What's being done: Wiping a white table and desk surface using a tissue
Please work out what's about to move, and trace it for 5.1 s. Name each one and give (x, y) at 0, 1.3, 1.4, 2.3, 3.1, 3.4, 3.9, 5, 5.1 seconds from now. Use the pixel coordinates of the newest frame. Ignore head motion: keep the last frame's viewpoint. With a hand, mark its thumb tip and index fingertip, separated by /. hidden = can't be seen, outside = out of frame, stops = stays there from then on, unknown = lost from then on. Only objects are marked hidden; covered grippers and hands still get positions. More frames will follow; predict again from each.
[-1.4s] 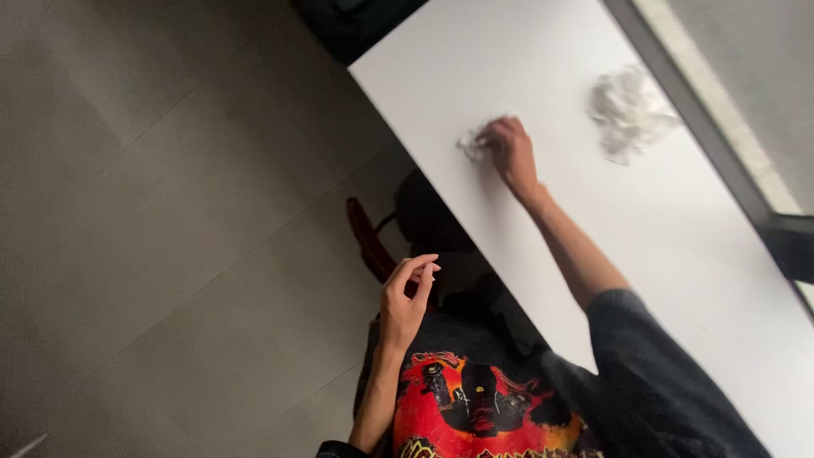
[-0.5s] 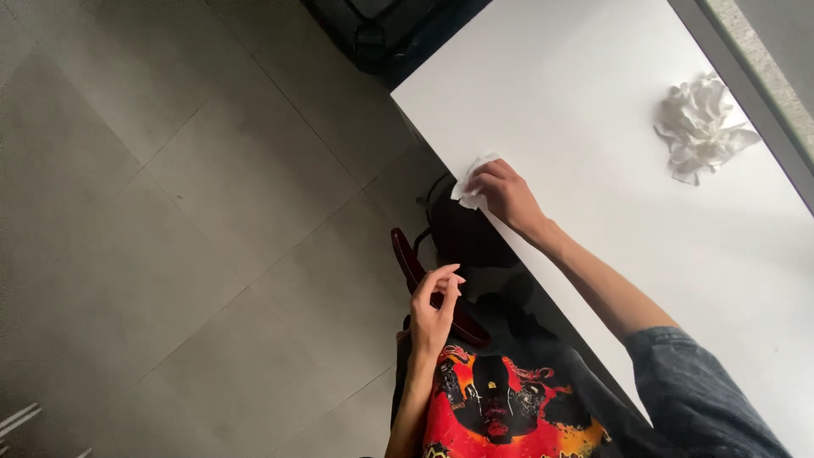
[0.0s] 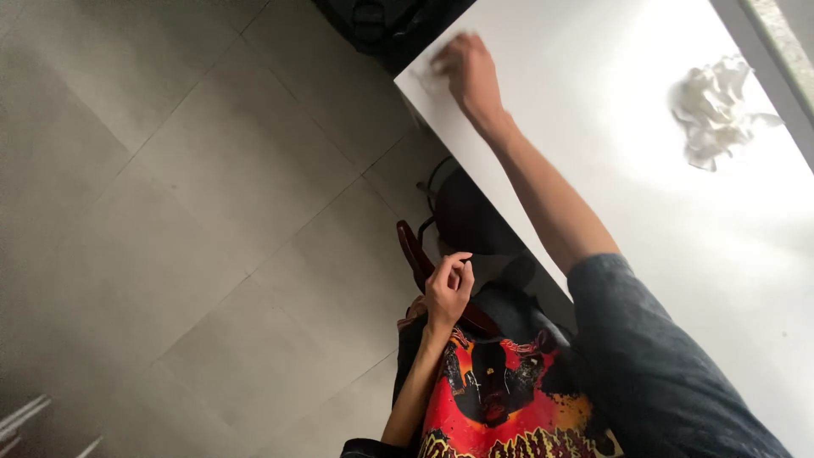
small crumpled white tissue: (434, 74) (375, 100) (400, 129) (573, 191) (569, 274) (629, 279) (789, 175) (761, 168) (762, 170)
left hand: (467, 264)/(470, 257) (428, 263)/(430, 260) (429, 263)/(430, 260) (459, 264)/(466, 259) (596, 285)/(603, 280) (649, 297)/(654, 294) (638, 292)/(635, 286) (655, 293)/(649, 287) (657, 292)/(651, 288)
right hand: (470, 76)/(437, 63) (403, 94)/(377, 97) (419, 123)/(402, 124) (583, 192)/(580, 193) (574, 285)/(566, 282) (642, 287)/(632, 283) (797, 206)/(804, 174) (769, 191)/(775, 167) (763, 190)/(775, 173)

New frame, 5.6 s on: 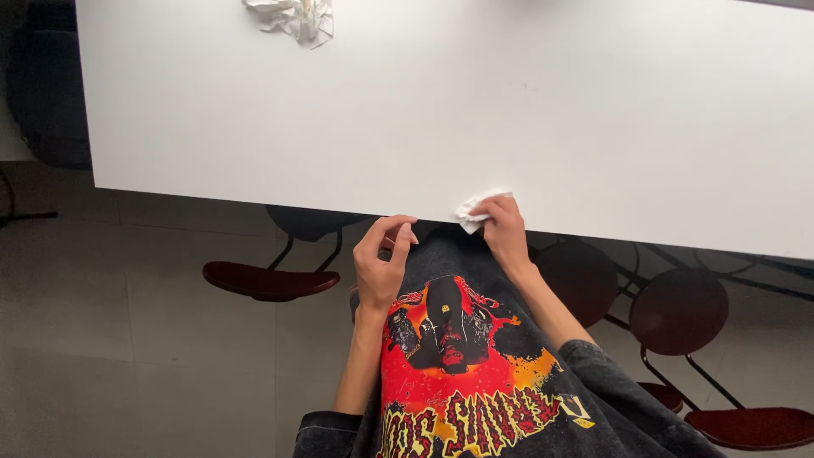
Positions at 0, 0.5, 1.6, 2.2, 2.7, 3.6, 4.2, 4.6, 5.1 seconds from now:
small crumpled white tissue: (473, 210) (520, 2) (442, 57) (420, 144) (526, 173) (510, 209) (732, 245) (654, 256) (726, 247)
left hand: (407, 224)/(415, 220) (385, 228)/(395, 222) (363, 230)/(375, 226) (391, 226)/(400, 222) (466, 243)/(475, 240) (495, 245)/(501, 244) (532, 258)/(533, 259) (552, 266)/(558, 264) (565, 267)/(566, 268)
right hand: (488, 217)/(473, 215) (523, 24)/(509, 18) (463, 59)/(445, 50) (436, 147)/(422, 142) (542, 179)/(531, 175) (525, 227)/(512, 212) (729, 248)/(742, 247) (650, 259)/(656, 261) (721, 249)/(736, 248)

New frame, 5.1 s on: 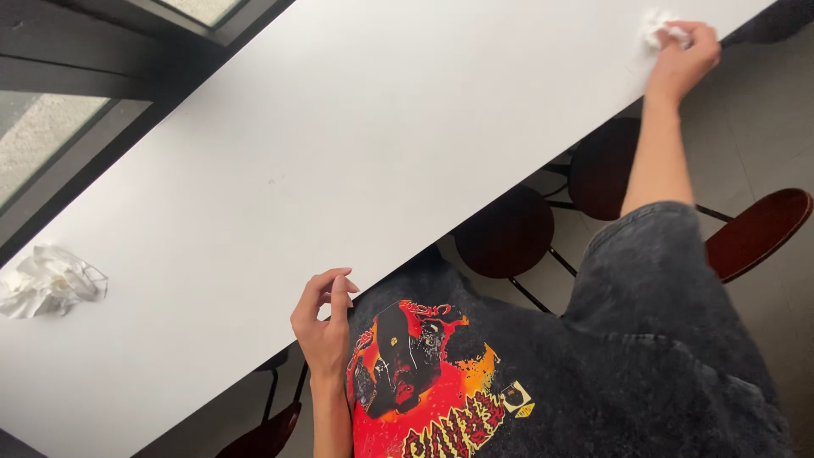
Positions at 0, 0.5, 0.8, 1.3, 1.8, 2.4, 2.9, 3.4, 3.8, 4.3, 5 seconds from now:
small crumpled white tissue: (660, 31) (579, 90) (449, 190) (339, 21) (380, 186) outside (312, 14) (266, 205) (433, 104) hidden hidden
left hand: (340, 279)/(351, 275) (353, 283)/(364, 279) (347, 293)/(357, 285) (288, 318)/(297, 309) (295, 303)/(301, 295) (300, 292)/(314, 286) (287, 287)/(300, 278) (264, 311)/(262, 294) (298, 299)/(294, 281) (341, 290)/(346, 275) (402, 273)/(409, 261)
right hand: (661, 35)/(670, 24) (580, 92)/(586, 86) (467, 191)/(448, 195) (352, 3)/(334, 10) (400, 182)/(380, 187) outside (325, 16)/(306, 5) (278, 199)/(265, 207) (456, 101)/(435, 102) unknown

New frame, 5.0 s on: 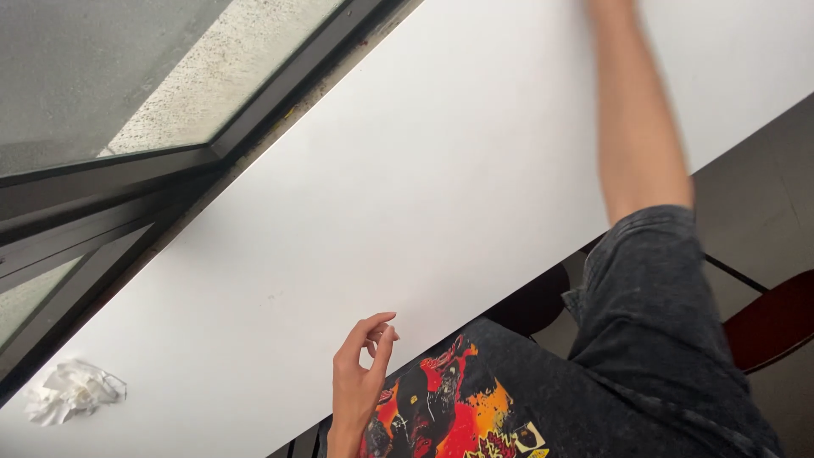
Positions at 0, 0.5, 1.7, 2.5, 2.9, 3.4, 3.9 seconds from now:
small crumpled white tissue: hidden hidden (433, 239) (281, 194) (417, 259) (601, 123) (759, 22)
left hand: (390, 333)/(398, 319) (403, 321)/(410, 309) (376, 361)/(377, 346) (289, 417)/(292, 400) (324, 384)/(327, 369) (401, 359)/(405, 343) (435, 299)/(443, 293)
right hand: (466, 18)/(446, 12) (462, 11)/(457, 11) (448, 238)/(428, 247) (300, 185)/(277, 190) (440, 253)/(417, 263) (605, 123)/(605, 128) (755, 28)/(768, 19)

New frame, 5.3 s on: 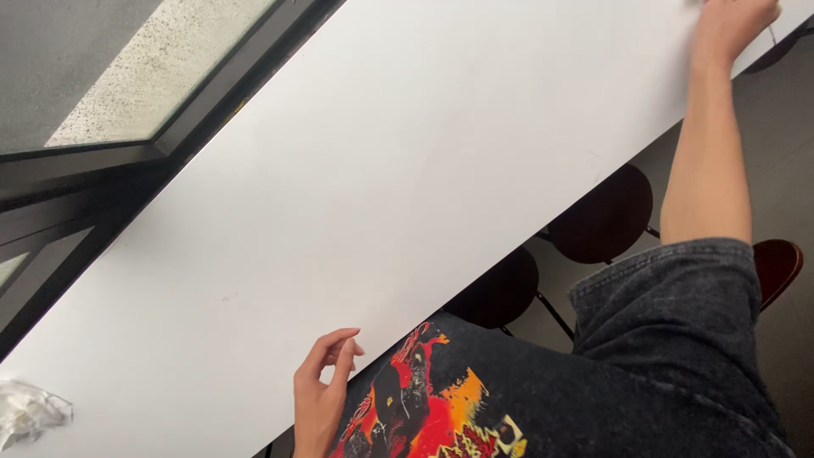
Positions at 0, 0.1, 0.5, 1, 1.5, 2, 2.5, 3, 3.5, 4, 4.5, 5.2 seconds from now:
small crumpled white tissue: (641, 39) (639, 40) (525, 132) (346, 152) (180, 172) (211, 322) (264, 282) (163, 174) (311, 317) (278, 360) (191, 401) (295, 351)
left hand: (350, 347)/(360, 336) (346, 346)/(358, 338) (340, 356)/(353, 347) (298, 383)/(314, 371) (245, 417)/(256, 399) outside/(221, 452) outside/(219, 443) outside outside/(209, 456) outside outside outside
right hand: (672, 21)/(668, 4) (654, 47)/(651, 30) (555, 144)/(527, 133) outside (206, 166)/(171, 169) (223, 314)/(210, 321) (271, 265)/(256, 282) (172, 161)/(149, 175) (326, 305)/(309, 323) (284, 350)/(276, 367) (188, 398)/(187, 401) (307, 342)/(290, 358)

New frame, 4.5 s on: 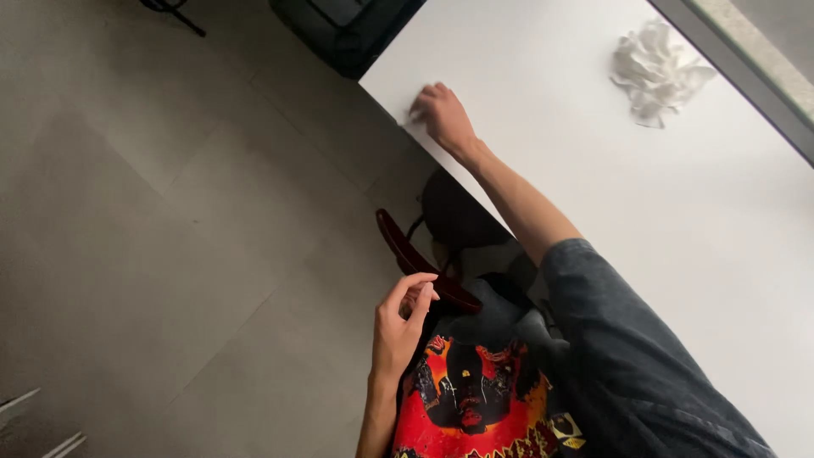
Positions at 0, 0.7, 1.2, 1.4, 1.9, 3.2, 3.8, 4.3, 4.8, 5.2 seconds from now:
small crumpled white tissue: (413, 117) (555, 269) (729, 371) (721, 305) (725, 157) (719, 99) (558, 246) (759, 167) (515, 206) (555, 223)
left hand: (427, 286)/(437, 277) (523, 305)/(531, 298) (642, 360)/(648, 353) (652, 353)/(656, 344) (630, 313)/(636, 308) (562, 289)/(568, 280) (609, 290)/(617, 282) (610, 301)/(617, 291) (559, 316)/(565, 307) (555, 417)/(560, 405)
right hand: (416, 112)/(415, 113) (564, 279)/(556, 270) (728, 370)/(737, 373) (722, 306)/(729, 310) (737, 177)/(736, 150) (724, 95)/(730, 96) (560, 259)/(556, 250) (765, 164)/(771, 165) (525, 209)/(518, 202) (555, 222)/(552, 218)

